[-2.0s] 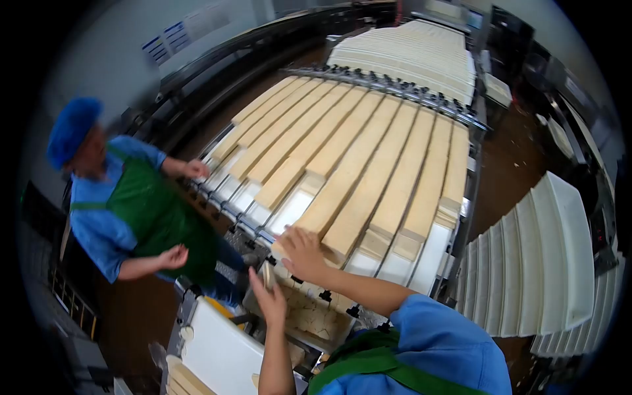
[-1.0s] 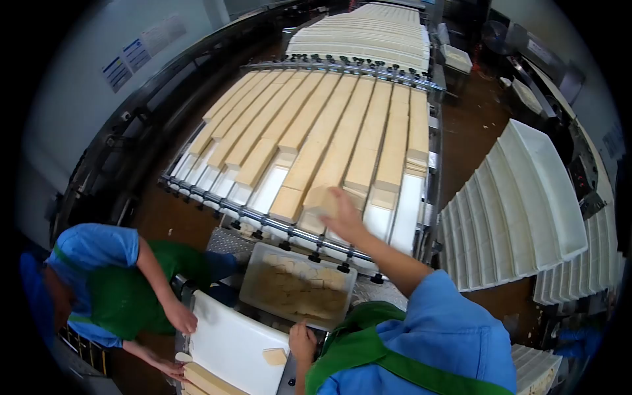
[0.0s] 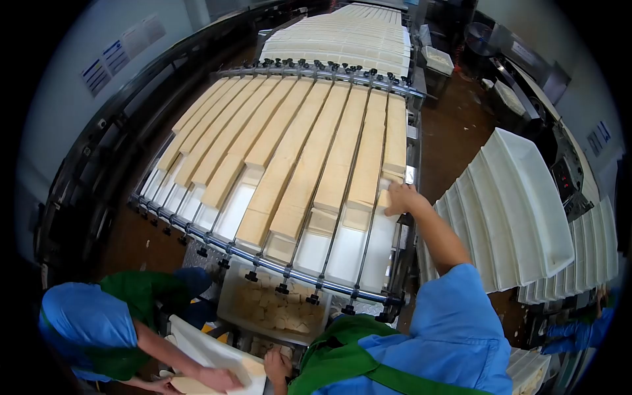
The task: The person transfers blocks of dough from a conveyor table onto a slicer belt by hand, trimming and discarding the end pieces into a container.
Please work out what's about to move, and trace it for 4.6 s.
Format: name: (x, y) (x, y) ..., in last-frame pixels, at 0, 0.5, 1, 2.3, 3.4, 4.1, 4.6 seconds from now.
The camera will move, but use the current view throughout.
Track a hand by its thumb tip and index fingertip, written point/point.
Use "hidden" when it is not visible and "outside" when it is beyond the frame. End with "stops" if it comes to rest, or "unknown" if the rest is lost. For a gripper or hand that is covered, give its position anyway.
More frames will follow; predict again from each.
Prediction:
long dough block: hidden hidden hidden outside (186, 277) (211, 222) (215, 198)
dough end piece: hidden hidden hidden hidden hidden (194, 273) (204, 257)
left hand: (282, 356)/(280, 348) (281, 356)/(280, 349) (257, 377)/(252, 373) outside (194, 316)/(169, 306) (205, 276)/(182, 261) (210, 260)/(194, 247)
right hand: (388, 214)/(393, 190) (390, 189)/(395, 161) (321, 214)/(317, 201) outside/(170, 391) (211, 211)/(232, 199) (242, 179)/(251, 171) (204, 245)/(197, 226)

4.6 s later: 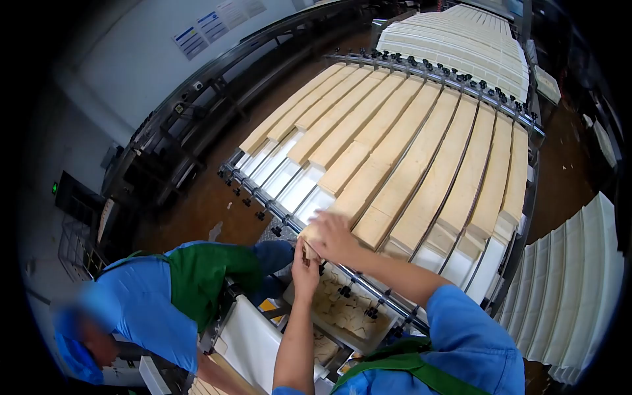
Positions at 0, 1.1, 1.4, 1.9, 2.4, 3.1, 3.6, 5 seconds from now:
long dough block: (348, 202) (340, 220) stops
long dough block: hidden hidden hidden outside outside outside outside (475, 339)
flat dough scrap: hidden hidden outside (282, 387) (290, 374) hidden hidden hidden

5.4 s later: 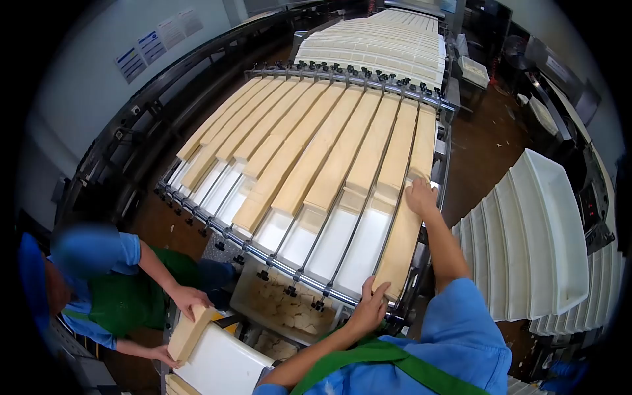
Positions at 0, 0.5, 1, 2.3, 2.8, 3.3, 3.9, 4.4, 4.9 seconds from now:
long dough block: (401, 245) (404, 234) (414, 227) stops
long dough block: hidden hidden outside outside (190, 381) (239, 335) (352, 280) (362, 257) (371, 245)
dough end piece: hidden hidden hidden hidden hidden hidden (324, 335) (344, 301) (270, 325)
left hand: (385, 305)/(388, 283) (384, 284)/(392, 261) (284, 316)/(271, 296) outside outside (245, 368)/(218, 357) (336, 343)/(325, 319) (343, 306)/(343, 282) (263, 338)/(244, 321)
right hand: (410, 187)/(417, 181) (406, 184)/(421, 172) (340, 218)/(348, 194) (172, 388)/(163, 374) (177, 357)/(174, 334) (254, 290)/(276, 269) (367, 215)/(381, 211) (365, 209)/(381, 193) (319, 237)/(327, 210)

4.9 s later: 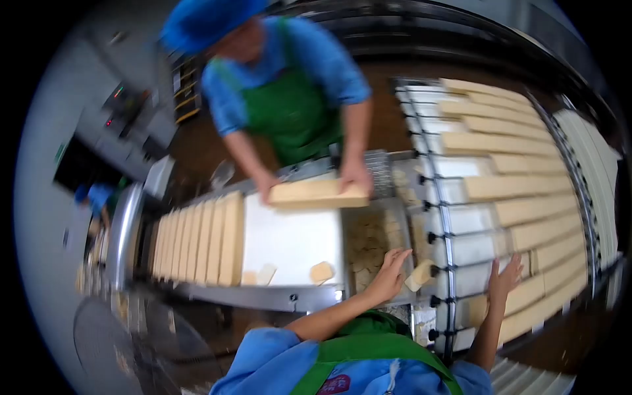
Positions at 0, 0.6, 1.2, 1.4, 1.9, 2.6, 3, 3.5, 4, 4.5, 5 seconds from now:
long dough block: (232, 239) (232, 239) (233, 235) (235, 237) (283, 228) (446, 286) (473, 281) (491, 276) (480, 278) (499, 275) (499, 275)
dough end piece: hidden hidden hidden hidden hidden hidden hidden (458, 292) (417, 274) hidden hidden
left hand: (398, 276)/(407, 252) (239, 276)/(218, 277) (242, 268)/(222, 267) (244, 268)/(223, 267) (267, 265)/(250, 251) (398, 305)/(412, 278) (435, 303)/(452, 284) (457, 293)/(474, 279) (411, 282)/(424, 266) (314, 286)/(317, 280) (223, 281)/(219, 277)
right hand: (495, 262)/(515, 254) (341, 238)/(343, 220) (229, 213)/(235, 195) (223, 210)/(229, 194) (283, 199)/(306, 182) (499, 268)/(506, 278) (522, 258)/(526, 265) (528, 263)/(535, 267) (517, 256)/(532, 259) (400, 253)/(399, 250) (263, 273)/(260, 271)

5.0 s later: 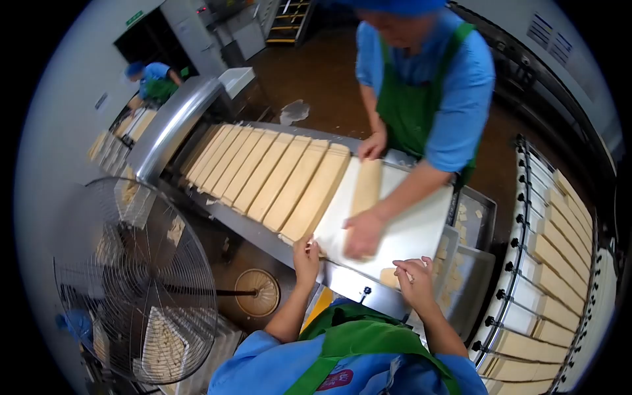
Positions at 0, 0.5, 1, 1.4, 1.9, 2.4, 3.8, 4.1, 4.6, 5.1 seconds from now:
long dough block: (316, 195) (316, 195) (318, 188) (342, 200) (434, 237) (508, 307) (534, 328) stops
dough end piece: hidden hidden hidden hidden hidden (480, 287) (456, 296) hidden hidden hidden
flat dough scrap: hidden (328, 248) (328, 248) (328, 248) (328, 248) (328, 248) hidden (364, 254) (415, 286) hidden
left hand: (316, 245)/(312, 238) (307, 235)/(286, 221) (312, 236)/(292, 219) (322, 240)/(305, 218) (388, 256)/(386, 230) (483, 307)/(501, 279) (442, 286)/(449, 271) (376, 263)/(367, 241) (408, 301)/(415, 277) (400, 288)/(407, 280)
right hand: (400, 270)/(395, 265) (350, 219)/(350, 212) (328, 158)/(342, 146) (354, 168)/(370, 160) (458, 225)/(479, 234) (529, 314)/(526, 322) (502, 315)/(509, 309) (500, 313)/(507, 308) (501, 312)/(508, 308) (501, 310)/(505, 302)

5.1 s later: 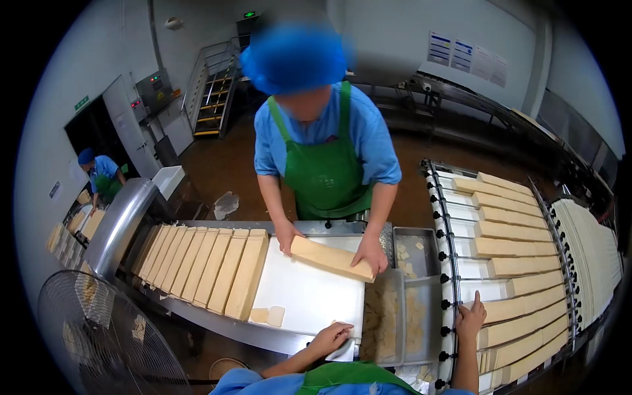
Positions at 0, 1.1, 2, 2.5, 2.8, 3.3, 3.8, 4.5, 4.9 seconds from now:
long dough block: (247, 275) (247, 275) (263, 271) (362, 276) (433, 282) (485, 287) (493, 286) stops
dough end piece: hidden hidden hidden hidden hidden (458, 288) (428, 289) hidden hidden
left hand: (347, 335)/(352, 327) (252, 315)/(231, 304) (264, 312)/(245, 298) (325, 303)/(318, 281) (395, 296)/(400, 272) (456, 296)/(464, 278) (423, 295)/(428, 276) (261, 320)/(240, 309) (257, 313)/(234, 302)
right hand: (460, 315)/(461, 307) (392, 283)/(402, 269) (275, 246)/(294, 235) (388, 263)/(413, 262) (471, 276)/(483, 286) (495, 284)/(506, 282) (458, 288)/(457, 282) (439, 284)/(441, 279) (318, 272)/(320, 263)

